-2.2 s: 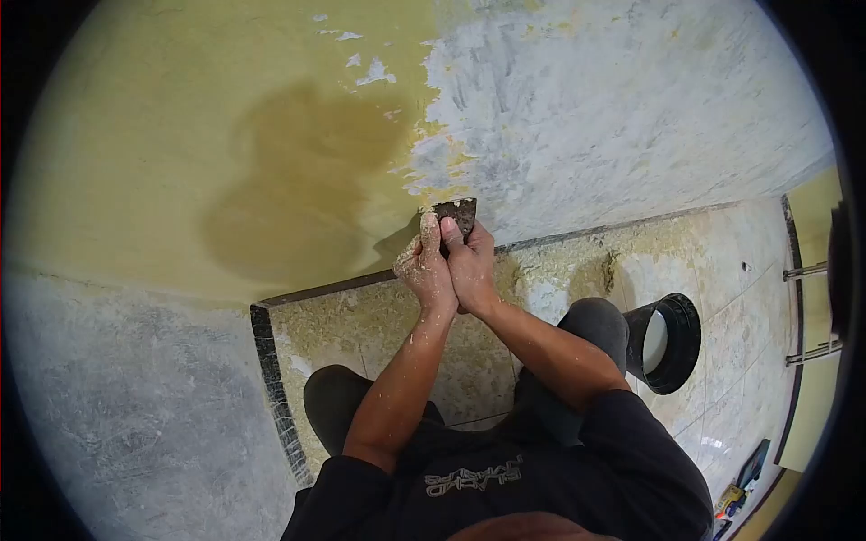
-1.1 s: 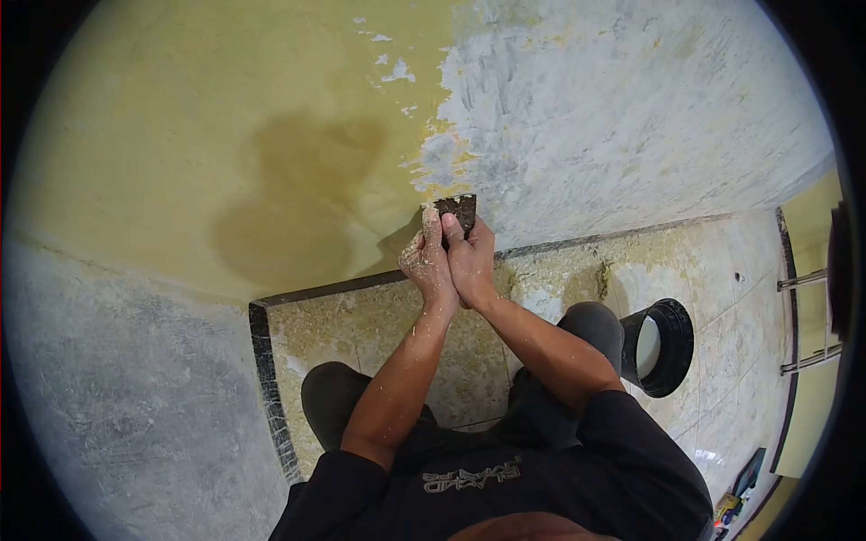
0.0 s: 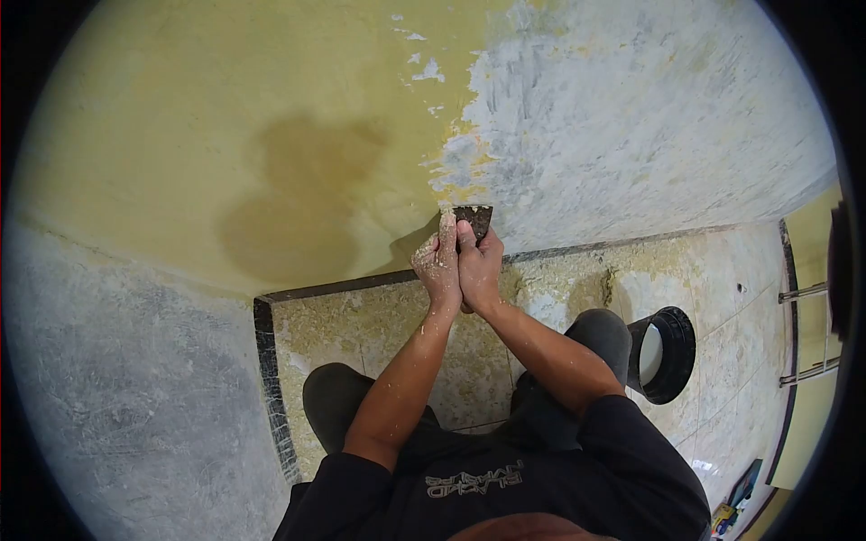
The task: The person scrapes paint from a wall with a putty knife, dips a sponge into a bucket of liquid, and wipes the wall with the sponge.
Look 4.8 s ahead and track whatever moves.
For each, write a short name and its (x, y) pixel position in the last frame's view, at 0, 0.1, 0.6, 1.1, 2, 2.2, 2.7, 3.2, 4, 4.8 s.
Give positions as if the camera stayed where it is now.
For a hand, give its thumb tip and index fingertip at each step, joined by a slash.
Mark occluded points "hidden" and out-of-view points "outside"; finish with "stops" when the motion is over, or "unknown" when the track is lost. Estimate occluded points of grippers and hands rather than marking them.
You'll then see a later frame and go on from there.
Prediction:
metal putty knife with orange handle: (471, 229) (471, 212) (470, 225) (468, 208) (471, 200) (472, 221) (469, 226) (467, 211) (467, 206) (468, 183)
left hand: (452, 218)/(456, 239) (445, 210)/(454, 234) (443, 214)/(452, 238) (445, 208)/(445, 236) (440, 193)/(454, 215) (446, 208)/(454, 225) (447, 216)/(456, 236) (438, 201)/(447, 224) (438, 191)/(445, 213) (435, 177)/(444, 199)
right hand: (463, 218)/(456, 225) (463, 211)/(458, 218) (461, 214)/(453, 224) (461, 205)/(454, 214) (459, 193)/(451, 203) (464, 212)/(456, 220) (459, 220)/(452, 226) (456, 206)/(451, 214) (456, 198)/(449, 206) (455, 177)/(449, 190)

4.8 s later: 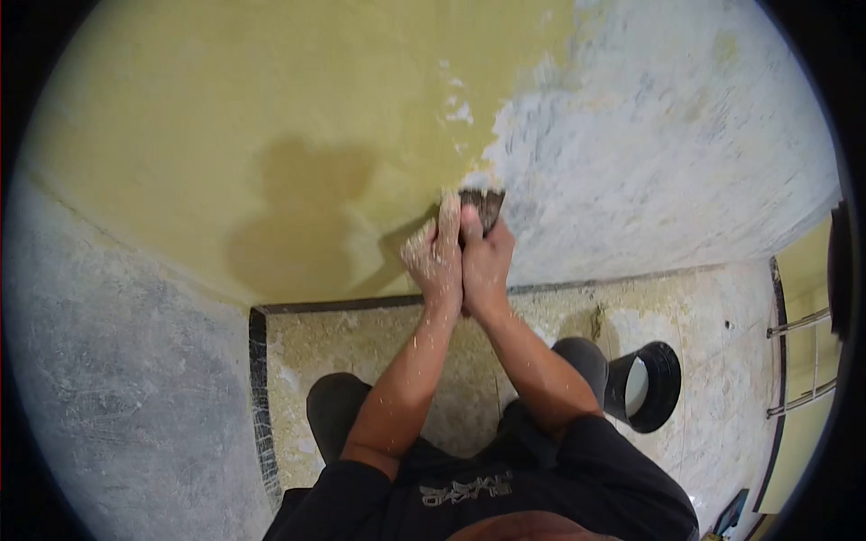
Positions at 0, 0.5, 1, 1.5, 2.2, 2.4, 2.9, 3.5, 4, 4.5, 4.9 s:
metal putty knife with orange handle: (478, 215) (476, 237) (473, 236) (473, 231) (477, 239) (480, 231) (482, 219) (478, 235) (482, 219) (479, 236) (476, 232)
left hand: (449, 207)/(454, 228) (448, 224)/(455, 243) (447, 223)/(456, 247) (444, 219)/(452, 241) (456, 223)/(459, 238) (452, 217)/(462, 240) (452, 205)/(462, 228) (457, 218)/(463, 237) (455, 202)/(458, 226) (452, 220)/(457, 244) (449, 214)/(454, 240)
right hand: (468, 209)/(460, 220) (467, 226)/(460, 232) (464, 229)/(457, 235) (465, 223)/(457, 231) (470, 230)/(461, 236) (472, 226)/(463, 233) (474, 213)/(465, 222) (471, 226)/(461, 230) (475, 210)/(465, 218) (470, 227)/(461, 232) (466, 221)/(458, 226)

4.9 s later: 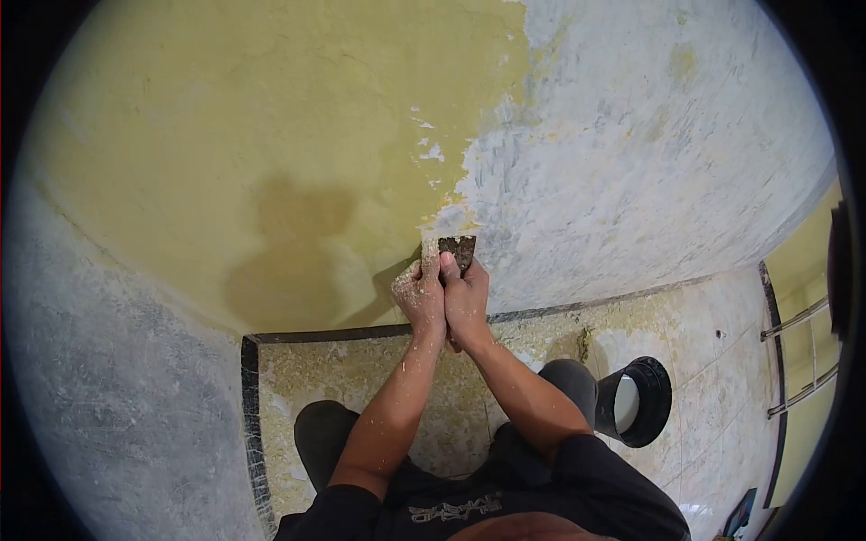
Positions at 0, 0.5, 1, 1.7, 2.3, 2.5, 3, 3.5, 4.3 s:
metal putty knife with orange handle: (455, 261) (454, 247) (456, 229) (447, 253) (481, 271) (457, 283) (461, 268) (459, 263) (461, 269)
left hand: (429, 245)/(435, 270) (425, 233)/(432, 263) (423, 215)/(430, 243) (425, 226)/(429, 243) (478, 272)/(475, 278) (436, 264)/(444, 273) (452, 284)/(446, 265) (447, 279)/(447, 258) (453, 288)/(449, 255)
right hand: (444, 251)/(438, 256) (445, 243)/(437, 250) (445, 225)/(435, 234) (433, 250)/(422, 252) (481, 275)/(469, 268) (456, 295)/(447, 294) (456, 279)/(452, 264) stops

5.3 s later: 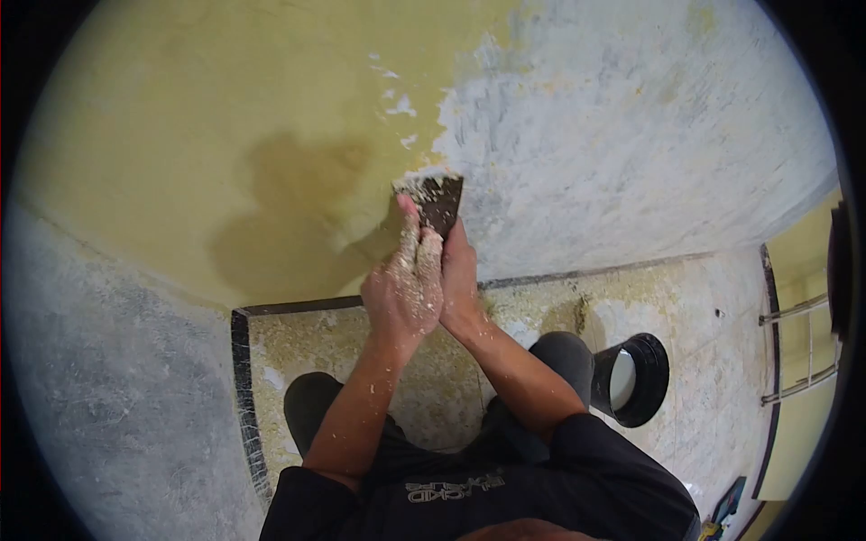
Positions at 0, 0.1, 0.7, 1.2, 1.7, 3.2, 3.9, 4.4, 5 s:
metal putty knife with orange handle: (436, 215) (442, 231) (439, 223) (437, 222) (438, 231) (443, 230) (442, 222) (443, 256) (444, 255)
left hand: (435, 245)/(413, 213) (434, 255)/(417, 225) (433, 249)/(410, 207) (427, 243)/(408, 208) (428, 251)/(411, 213) (432, 251)/(415, 205) (433, 252)/(416, 207) (433, 265)/(407, 236) (425, 247)/(426, 274)
right hand: (422, 236)/(426, 211) (426, 246)/(430, 222) (421, 239)/(431, 215) (420, 239)/(425, 214) (418, 246)/(429, 220) (423, 239)/(424, 216) (427, 251)/(428, 229) (434, 264)/(435, 250) (437, 264)/(435, 251)

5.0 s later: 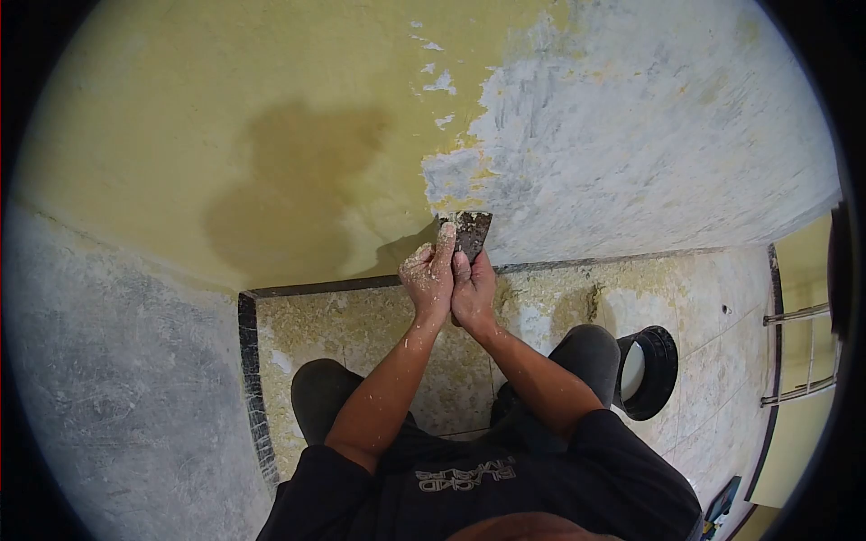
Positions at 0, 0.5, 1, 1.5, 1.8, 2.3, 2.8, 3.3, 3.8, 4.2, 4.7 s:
metal putty knife with orange handle: (467, 241) (465, 241) (464, 237) (469, 241) (470, 237) (471, 240) (462, 232) (467, 229) (474, 232) (482, 211) (484, 191)
left hand: (447, 233)/(447, 260) (449, 227)/(447, 256) (444, 224)/(436, 254) (451, 226)/(444, 256) (452, 223)/(444, 254) (456, 228)/(445, 256) (443, 222)/(439, 253) (446, 217)/(438, 251) (454, 221)/(449, 247) (459, 184)/(466, 227) (448, 176)/(463, 202)
right hand: (459, 251)/(456, 237) (460, 251)/(458, 238) (459, 247)/(455, 234) (465, 246)/(462, 233) (463, 243)/(460, 230) (463, 247)/(465, 233) (456, 248)/(458, 235) (463, 236)/(460, 226) (465, 244)/(462, 231) (476, 229)/(464, 222) (487, 202)/(475, 190)

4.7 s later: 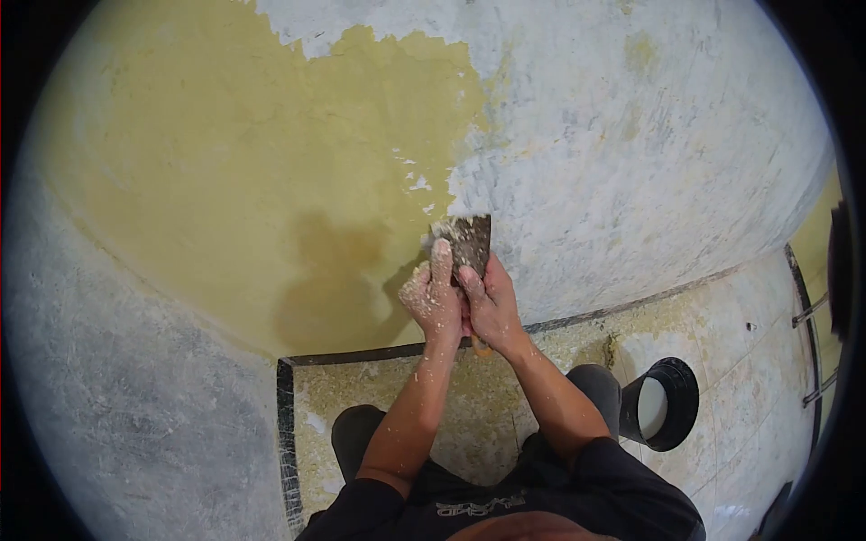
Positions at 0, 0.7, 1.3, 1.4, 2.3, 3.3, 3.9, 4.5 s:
metal putty knife with orange handle: (465, 256) (457, 248) (466, 259) (465, 247) (481, 247) (476, 245) (462, 240) (458, 232)
left hand: (438, 248)/(453, 266) (436, 240)/(450, 249) (443, 243)/(453, 269) (442, 228)/(448, 258) (460, 232)/(465, 254) (456, 230)/(462, 257) (441, 230)/(449, 254) (436, 214)/(446, 243)
right hand: (464, 262)/(459, 256) (454, 263)/(453, 246) (460, 270)/(460, 253) (459, 258)/(459, 240) (474, 256)/(470, 239) (472, 263)/(469, 245) (455, 254)/(454, 239) (453, 242)/(451, 235)

